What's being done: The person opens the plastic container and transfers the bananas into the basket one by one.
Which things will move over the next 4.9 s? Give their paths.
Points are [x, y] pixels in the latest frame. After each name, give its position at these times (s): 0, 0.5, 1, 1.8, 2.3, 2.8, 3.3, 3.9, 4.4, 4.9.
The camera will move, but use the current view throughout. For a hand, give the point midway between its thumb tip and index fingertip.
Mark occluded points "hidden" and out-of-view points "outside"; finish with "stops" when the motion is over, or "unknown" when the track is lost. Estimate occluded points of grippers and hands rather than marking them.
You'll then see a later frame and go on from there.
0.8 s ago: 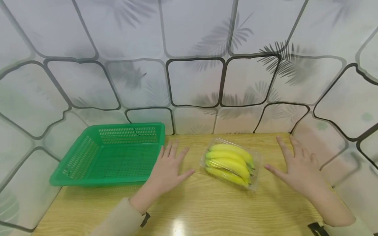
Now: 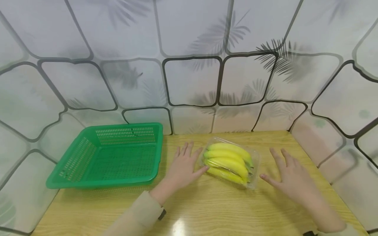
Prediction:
clear plastic container of bananas: [229, 163] [229, 163] [229, 163] [229, 163] [225, 162] [222, 163] [218, 164] [213, 168] [209, 169] [207, 171]
left hand: [206, 156] [209, 154] [209, 155] [209, 157] [205, 160] [201, 163] [196, 169] [193, 176] [188, 177] [186, 177]
right hand: [265, 160] [257, 166] [252, 167] [250, 167] [246, 166] [242, 166] [238, 166] [233, 167] [229, 168] [228, 169]

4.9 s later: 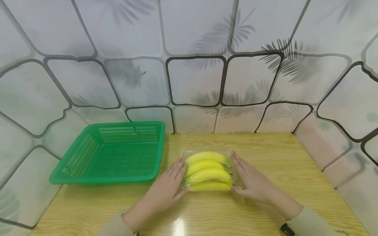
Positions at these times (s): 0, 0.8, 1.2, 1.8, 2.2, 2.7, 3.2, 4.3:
left hand: [187, 176] [185, 180] [185, 181] [185, 181] [184, 181] [182, 182] [178, 179] [173, 179]
right hand: [229, 170] [228, 172] [228, 174] [228, 173] [228, 174] [228, 174] [227, 173] [216, 176]

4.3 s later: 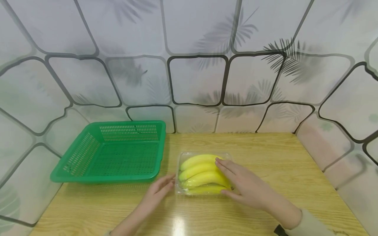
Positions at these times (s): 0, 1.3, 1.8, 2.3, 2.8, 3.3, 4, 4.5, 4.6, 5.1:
left hand: [174, 178] [173, 181] [174, 182] [175, 184] [176, 185] stops
right hand: [217, 176] [194, 179] [187, 181] [182, 183] [180, 183] [178, 183] stops

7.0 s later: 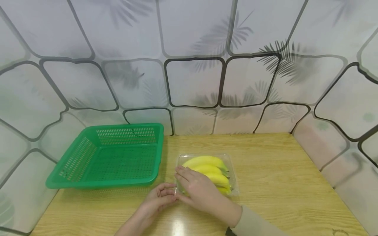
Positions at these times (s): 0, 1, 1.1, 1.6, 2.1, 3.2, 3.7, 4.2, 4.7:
left hand: [177, 191] [177, 192] [177, 193] [183, 200] [192, 206] [220, 210] [226, 206] [230, 199] [232, 197]
right hand: [174, 184] [181, 185] [183, 184] [191, 182] [199, 181] [224, 174] [231, 172] [234, 177] [230, 179]

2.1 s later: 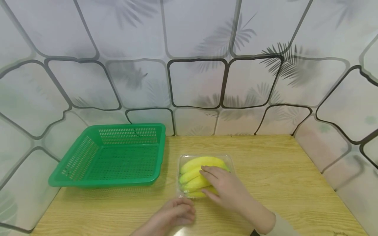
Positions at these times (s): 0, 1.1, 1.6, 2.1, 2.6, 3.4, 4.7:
left hand: [193, 206] [221, 210] [227, 207] [231, 200] [233, 198] [236, 196] [237, 196]
right hand: [201, 181] [226, 175] [232, 173] [235, 177] [232, 180] [233, 183] [232, 183]

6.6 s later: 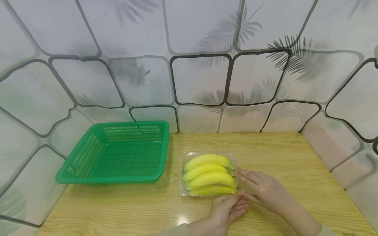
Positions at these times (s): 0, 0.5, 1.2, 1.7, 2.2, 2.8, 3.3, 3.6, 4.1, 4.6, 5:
right hand: [238, 182] [237, 181] [238, 169] [240, 154] [241, 143] [238, 134] [236, 136] [235, 139] [237, 145] [239, 149] [241, 153]

